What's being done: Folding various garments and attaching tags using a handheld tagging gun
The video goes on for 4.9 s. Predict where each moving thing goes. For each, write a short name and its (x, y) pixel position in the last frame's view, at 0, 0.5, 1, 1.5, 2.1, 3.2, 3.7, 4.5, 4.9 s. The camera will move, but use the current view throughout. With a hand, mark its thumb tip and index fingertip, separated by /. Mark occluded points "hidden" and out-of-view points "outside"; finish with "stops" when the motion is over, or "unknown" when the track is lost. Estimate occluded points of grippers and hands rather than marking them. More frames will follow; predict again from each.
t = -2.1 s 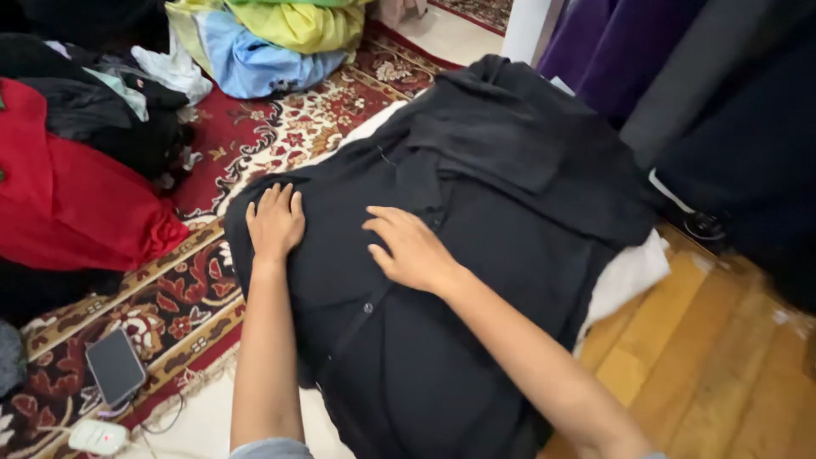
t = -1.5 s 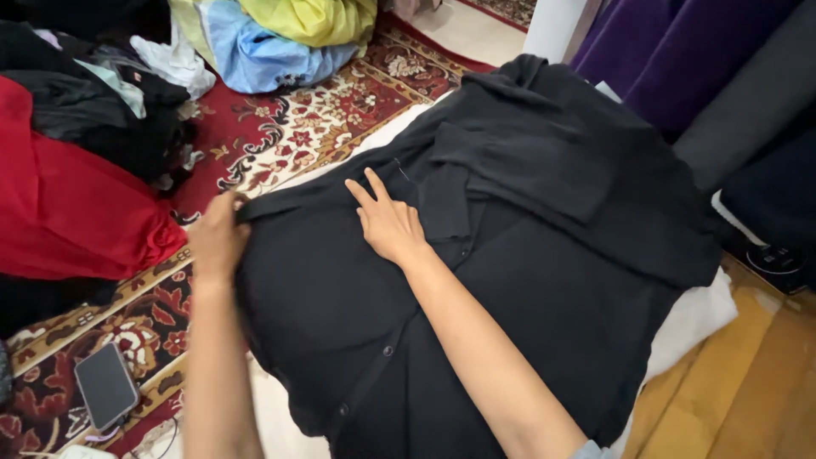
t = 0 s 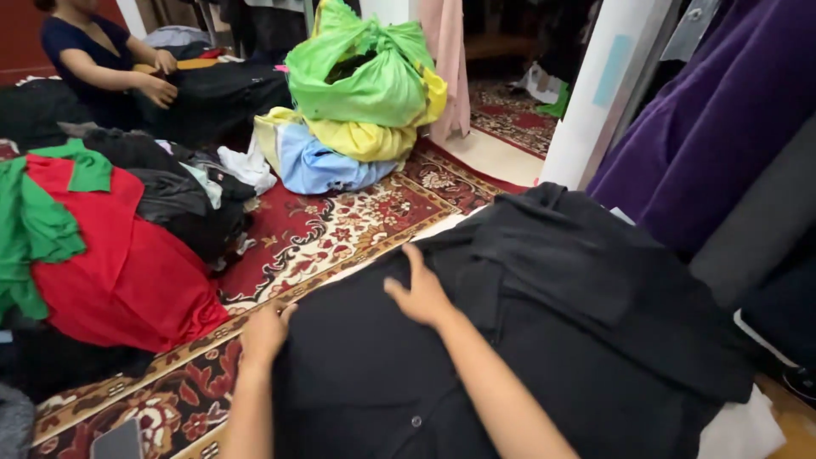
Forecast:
black button-up shirt: (504, 338) (512, 343) (506, 325) (509, 324) (508, 316) (512, 335) (518, 335) (518, 331) (520, 327)
left hand: (294, 306)/(289, 309) (401, 281)/(399, 268) (424, 237)/(403, 228) (455, 230)/(466, 212) (458, 213)/(467, 215) (492, 257)/(482, 240) (447, 254)/(439, 242) (450, 215)/(441, 212) (534, 302)/(539, 263)
right hand: (388, 284)/(403, 245) (456, 233)/(448, 226) (524, 217)/(554, 175) (538, 212)/(540, 206) (600, 183)/(600, 179) (575, 306)/(580, 287) (579, 305)/(585, 286) (576, 305)/(581, 287) (565, 309)/(575, 284)

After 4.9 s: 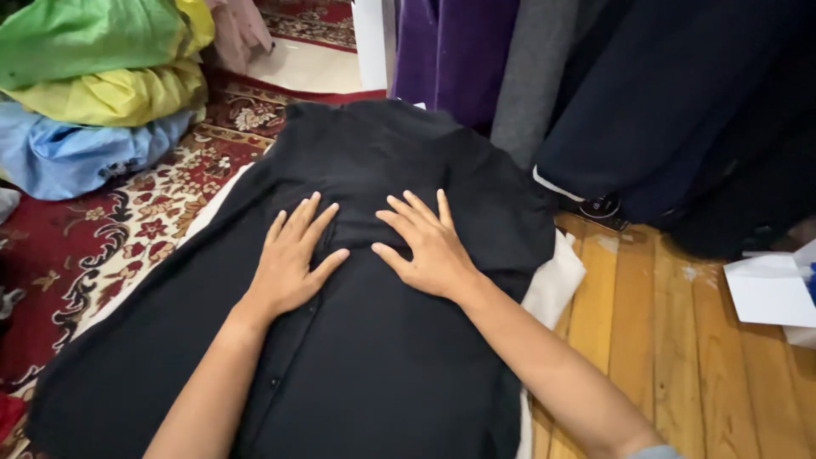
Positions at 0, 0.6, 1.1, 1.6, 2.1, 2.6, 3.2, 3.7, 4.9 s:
black button-up shirt: (338, 287) (331, 237) stops
left hand: (346, 252)/(336, 205) (342, 259)/(322, 212) (399, 437)/(370, 374) outside/(624, 432) outside outside outside outside outside
right hand: (375, 247)/(378, 215) (379, 268)/(384, 228) (430, 445)/(424, 383) outside/(669, 450) outside outside outside outside unknown

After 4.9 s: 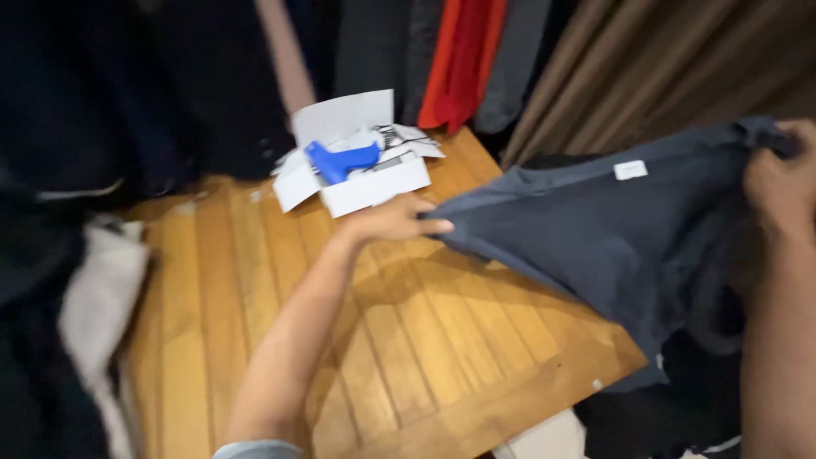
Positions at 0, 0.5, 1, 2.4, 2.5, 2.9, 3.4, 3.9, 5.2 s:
blue-gray long-sleeve top: (618, 242) (307, 274) (317, 336) (329, 362) (333, 358) (349, 341) (343, 345) (332, 372) (332, 372)
blue tagging gun: (339, 159) (339, 159) (339, 159) (339, 159) (339, 159) (340, 161) (379, 178) (389, 262) (297, 303)
left hand: (452, 225)/(425, 231) outside (64, 317)/(55, 304) (264, 257)/(265, 249) (262, 255)/(263, 249) (261, 250)/(261, 245) (262, 253)/(261, 255) (315, 176)/(313, 174) (240, 279)/(233, 256)
right hand: (769, 151)/(767, 134) (486, 174)/(472, 179) (399, 229)/(399, 215) (275, 238)/(269, 237) (293, 202)/(293, 201) (364, 167)/(344, 145) (400, 192)/(387, 158) (392, 261)/(389, 241) (290, 307)/(291, 280)

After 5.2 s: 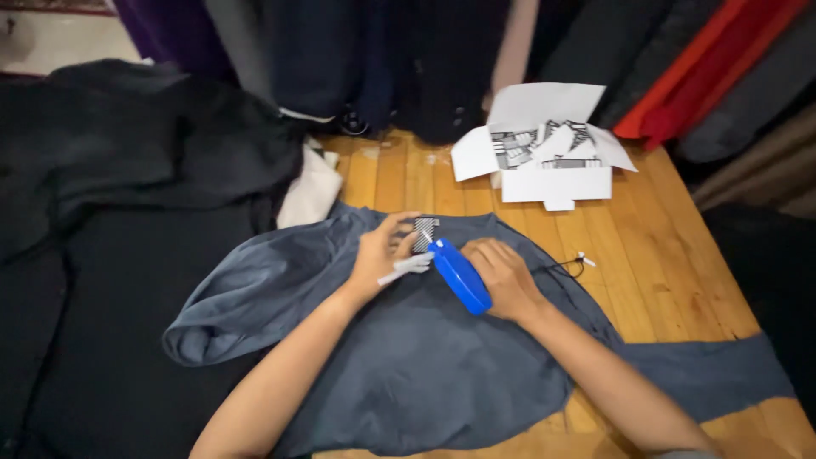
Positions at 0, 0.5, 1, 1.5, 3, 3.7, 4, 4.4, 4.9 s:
blue-gray long-sleeve top: (427, 344) (427, 344) (427, 344) (435, 350) (435, 350) (453, 345) stops
blue tagging gun: (460, 277) (459, 276) (467, 280) (489, 261) (479, 257) (501, 245) (500, 253) (500, 250) (504, 255)
black-and-white striped hang tag: (425, 235) (413, 230) (419, 248) (461, 238) (444, 199) (457, 207) (454, 206) (451, 206) (447, 206)
left hand: (413, 236)/(414, 213) (423, 237)/(422, 218) (435, 254)/(438, 244) (430, 239)/(432, 224) (445, 216)/(447, 208) (460, 223)/(463, 212) (463, 226)/(469, 223) (454, 217)/(454, 201) (437, 207)/(441, 204)
right hand: (456, 279)/(462, 253) (458, 274)/(465, 257) (446, 285)/(461, 264) (476, 266)/(483, 251) (473, 262)/(475, 245) (474, 246)/(471, 247) (494, 237)/(473, 260) (489, 238)/(478, 262) (474, 249)/(479, 270)

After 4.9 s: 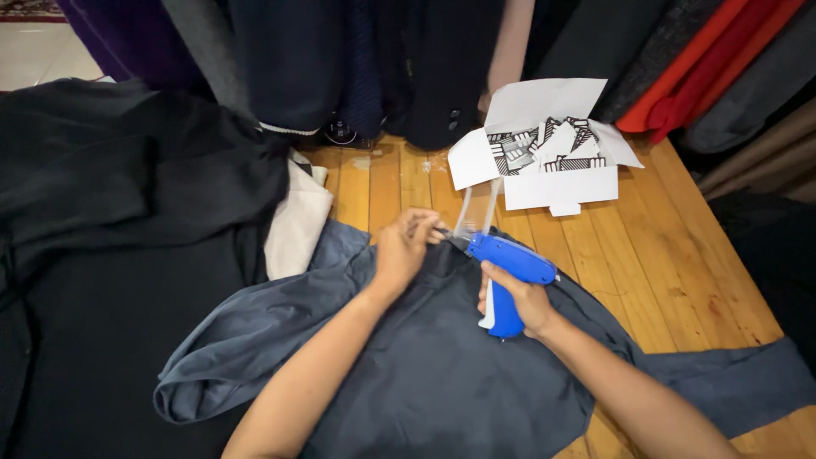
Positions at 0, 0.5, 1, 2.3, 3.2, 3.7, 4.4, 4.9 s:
blue-gray long-sleeve top: (453, 357) (443, 355) (436, 347) (464, 297) (454, 305) (465, 282) (481, 377) (469, 341)
blue tagging gun: (509, 270) (555, 232) (539, 133) (534, 158) stops
left hand: (434, 219)/(437, 215) (403, 239)/(395, 226) (347, 218)/(336, 212) (331, 278)/(296, 296) (341, 302)/(327, 309) (333, 354)/(332, 294) (236, 358)/(243, 369) (309, 288)/(300, 287)
right hand: (475, 264)/(481, 284) (532, 258)/(543, 214) (559, 150)/(550, 110) (604, 302)/(611, 308) (577, 304)/(596, 288) (634, 314)/(638, 295) (733, 331)/(753, 321) (617, 267)/(626, 258)

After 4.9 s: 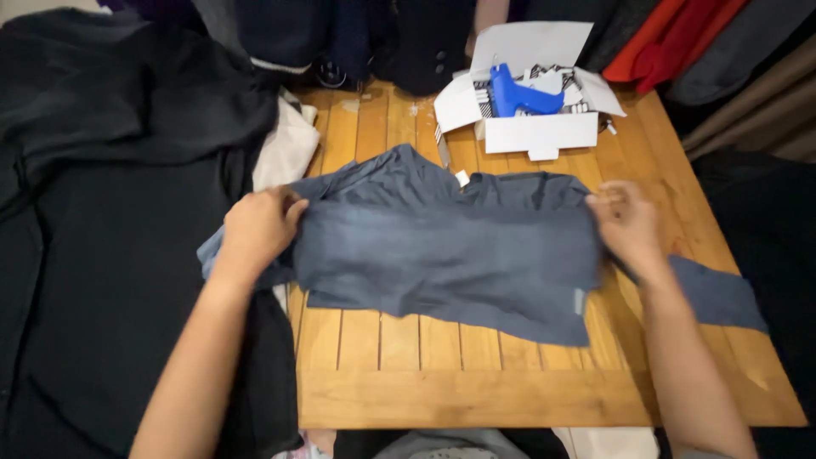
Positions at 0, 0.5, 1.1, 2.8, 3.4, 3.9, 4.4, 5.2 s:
blue-gray long-sleeve top: (446, 255) (456, 237) (479, 229) (432, 273) (468, 273) (468, 272) (451, 276) (488, 242)
left hand: (303, 205)/(295, 206) (331, 145)/(318, 145) (448, 237)/(446, 208) (576, 199)/(578, 189) (484, 230)/(488, 211) (429, 241)/(421, 234) (323, 208)/(310, 186) (247, 214)/(246, 216)
right hand: (591, 197)/(600, 190) (607, 189)/(615, 180) (543, 240)/(549, 222) unknown

